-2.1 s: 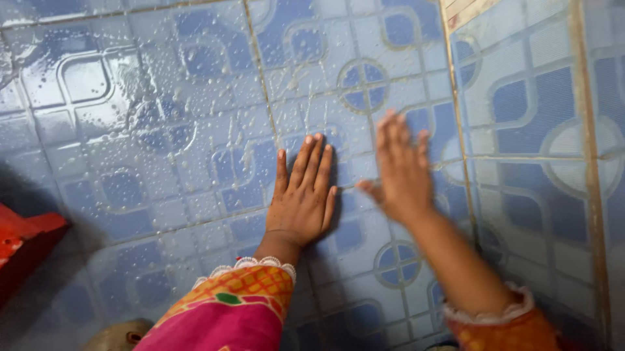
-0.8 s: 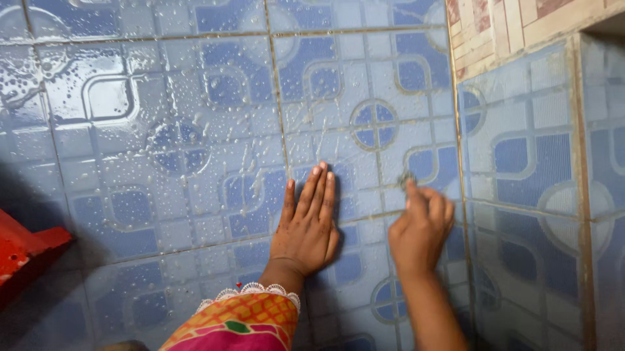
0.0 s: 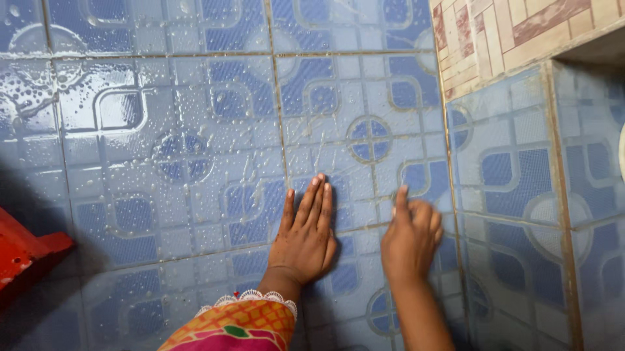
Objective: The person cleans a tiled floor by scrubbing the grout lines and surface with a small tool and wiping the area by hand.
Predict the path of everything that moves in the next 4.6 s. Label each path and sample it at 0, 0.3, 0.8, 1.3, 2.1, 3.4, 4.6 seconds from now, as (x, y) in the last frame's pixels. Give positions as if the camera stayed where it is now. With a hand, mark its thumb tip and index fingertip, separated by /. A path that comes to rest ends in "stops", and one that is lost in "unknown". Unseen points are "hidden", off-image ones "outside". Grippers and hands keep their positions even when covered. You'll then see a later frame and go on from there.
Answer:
small steel wool scrubber: (395, 195) (406, 182) (353, 130) (392, 183) (458, 274) hidden hidden
left hand: (328, 230)/(325, 183) (329, 232)/(326, 185) (331, 231)/(322, 187) (330, 232)/(324, 186) (333, 239)/(328, 193) (331, 265)/(335, 221) (327, 305)/(340, 262)
right hand: (394, 215)/(399, 188) (411, 184)/(408, 185) (372, 128)/(358, 113) (403, 229)/(451, 216) (418, 277)/(460, 266) (412, 328)/(451, 333) outside

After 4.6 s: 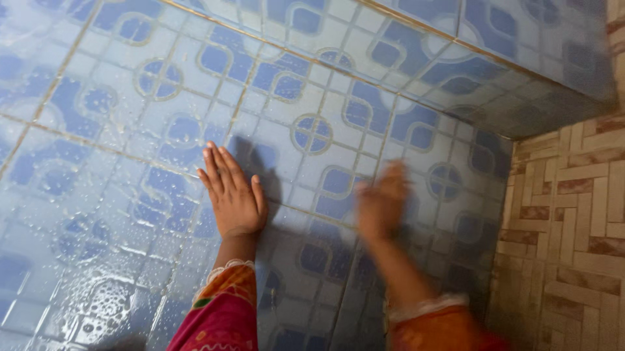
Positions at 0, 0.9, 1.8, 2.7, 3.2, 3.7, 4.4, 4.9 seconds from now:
left hand: (257, 176)/(223, 148) (263, 178)/(234, 147) (266, 175)/(239, 146) (267, 178)/(240, 148) (264, 178)/(236, 149) stops
right hand: (356, 183)/(386, 165) (289, 239)/(317, 190) (324, 150)/(348, 114) (366, 137)/(389, 108) (478, 148)/(502, 149) (493, 136)/(504, 138) (376, 117)/(364, 102) (406, 131)/(415, 114)

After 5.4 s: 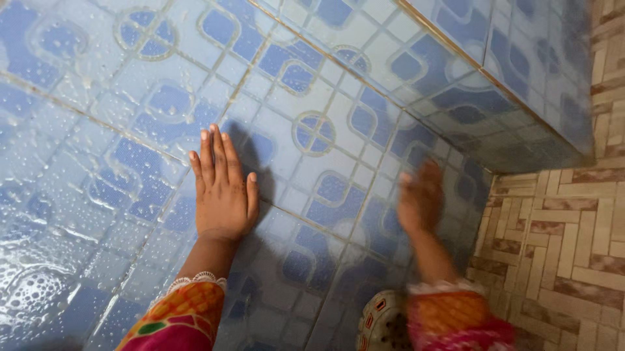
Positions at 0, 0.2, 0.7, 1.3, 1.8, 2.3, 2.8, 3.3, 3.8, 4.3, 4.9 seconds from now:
left hand: (253, 176)/(223, 136) (251, 175)/(220, 135) (244, 176)/(212, 138) (243, 171)/(213, 132) (236, 170)/(206, 132) (259, 222)/(271, 176) (67, 262)/(37, 203) (18, 276)/outside (21, 281)/outside (12, 278)/outside (34, 288)/outside
right hand: (406, 175)/(426, 163) (428, 200)/(450, 196) (334, 203)/(352, 178) (246, 235)/(272, 194) (414, 179)/(441, 180) (333, 172)/(345, 142) (144, 253)/(140, 200) (329, 114)/(353, 92) (142, 219)/(136, 163) (155, 156)/(159, 109) (280, 74)/(313, 58)

